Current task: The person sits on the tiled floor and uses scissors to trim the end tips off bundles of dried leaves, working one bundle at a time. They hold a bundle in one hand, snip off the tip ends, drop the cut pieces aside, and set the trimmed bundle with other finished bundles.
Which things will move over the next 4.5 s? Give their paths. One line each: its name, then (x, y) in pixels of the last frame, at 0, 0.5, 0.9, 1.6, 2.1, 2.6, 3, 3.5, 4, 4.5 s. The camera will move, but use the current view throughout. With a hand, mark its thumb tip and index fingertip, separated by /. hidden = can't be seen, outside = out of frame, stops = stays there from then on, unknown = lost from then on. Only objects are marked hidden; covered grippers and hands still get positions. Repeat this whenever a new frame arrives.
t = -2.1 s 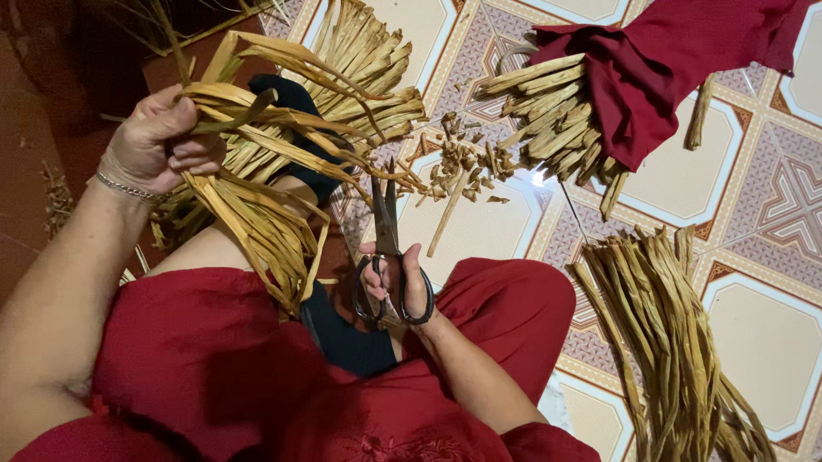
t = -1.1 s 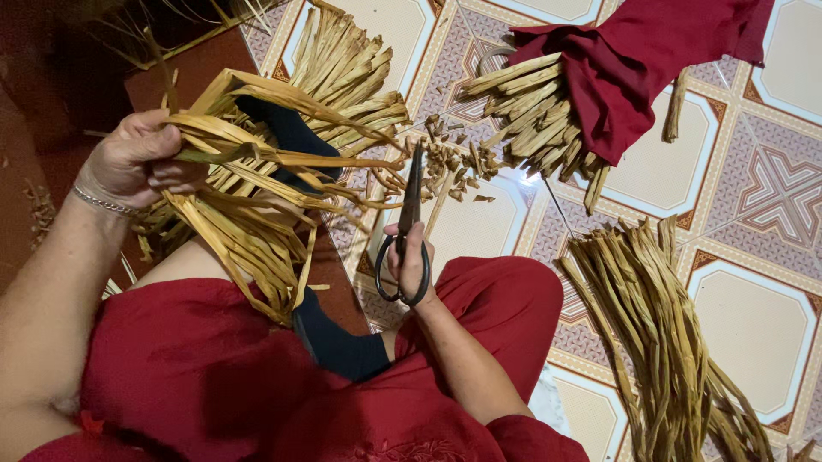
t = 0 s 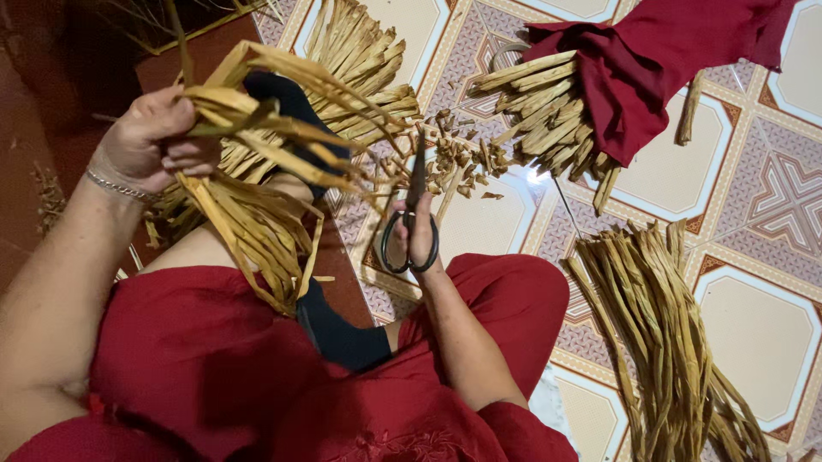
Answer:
black-handled metal scissors: (414, 208) (427, 224) (391, 221) (402, 165) (432, 187) (423, 204) (414, 207) (410, 229) stops
bundle of golden dried leaves: (216, 157) (216, 144) (228, 134) (249, 135) (233, 128) (236, 125) (262, 117) (358, 166) (465, 183) outside
left hand: (190, 105)/(222, 112) (181, 55)/(209, 85) (205, 53)/(232, 80) (274, 92)/(285, 106) (220, 50)/(251, 74) (211, 20)/(235, 57) (252, 41)/(296, 54) (374, 141)/(373, 69) (370, 178)/(359, 81) (310, 109)/(323, 133)
right hand: (431, 196)/(393, 207) (425, 231)/(409, 216) (381, 236)/(384, 211) (387, 183)/(407, 146) (418, 190)/(434, 189) (410, 213)/(435, 199) (417, 221)/(429, 208) (403, 142)/(383, 155) (502, 135)/(489, 117) outside

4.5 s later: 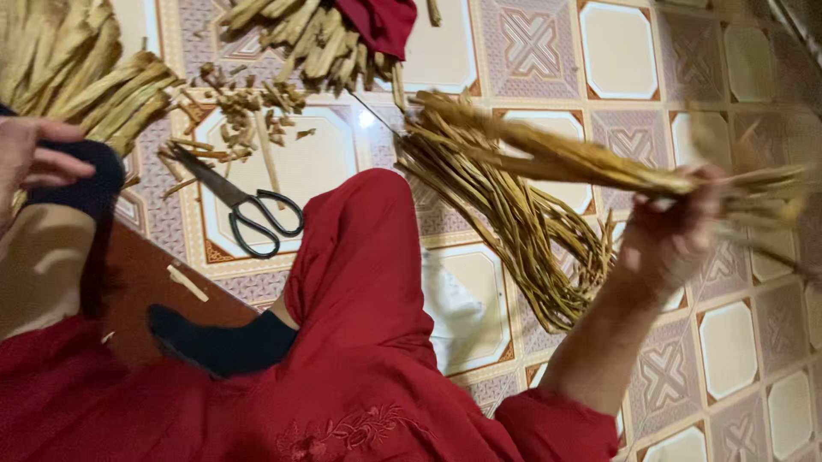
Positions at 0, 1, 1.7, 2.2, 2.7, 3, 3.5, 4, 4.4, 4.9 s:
black-handled metal scissors: (239, 201) (239, 201) (239, 201) (243, 189) (239, 185) (237, 182) (242, 186) (262, 189) (269, 123) (262, 134)
bundle of golden dried leaves: (610, 169) (536, 217) (478, 171) stops
bunch of pale yellow dried leaves: hidden hidden (79, 143) (79, 143) (69, 133) (76, 141) (101, 152) (121, 138) (137, 133) (172, 143)
left hand: (18, 110)/(66, 139) (4, 125)/outside (72, 161)/(52, 153) (77, 154)/outside (25, 143)/outside (106, 184)/(63, 147) (140, 127)/(118, 113) (131, 105)/(125, 95) (168, 111)/(160, 105) (206, 122)/(207, 127)
right hand: (719, 185)/(702, 176) (589, 256)/(566, 271) (328, 180)/(335, 177) (271, 212)/(274, 186) (269, 201)/(272, 182) (265, 214)/(261, 184) (268, 213)/(267, 176) (272, 218)/(280, 187) (286, 133)/(274, 141) (276, 145)/(264, 144)

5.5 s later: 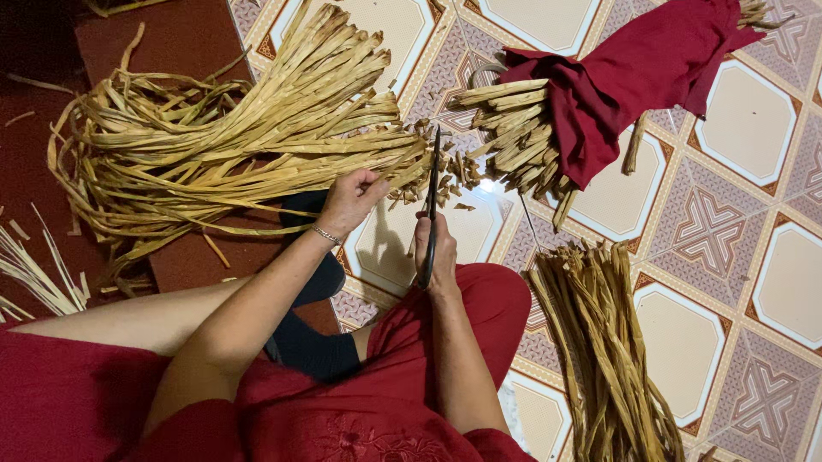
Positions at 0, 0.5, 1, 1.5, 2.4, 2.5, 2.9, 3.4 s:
black-handled metal scissors: (430, 212) (455, 215) (449, 216) (416, 214) (414, 213) (414, 213) (415, 212) (443, 218)
bunch of pale yellow dried leaves: (357, 182) (332, 163) (337, 163) (333, 166) (342, 174) (340, 173) (342, 178) (330, 148)
left hand: (388, 184)/(385, 185) (359, 163)/(345, 165) (365, 175)/(356, 170) (365, 168)/(354, 174) (369, 181)/(358, 182) (367, 181)/(360, 181) (371, 188)/(367, 184) (349, 141)/(341, 141)
right hand: (426, 219)/(422, 218) (471, 212)/(440, 210) (464, 213)/(435, 212) (417, 219)/(403, 220) (417, 216)/(404, 205) (416, 216)/(405, 207) (415, 218)/(404, 219) (458, 213)/(426, 212)

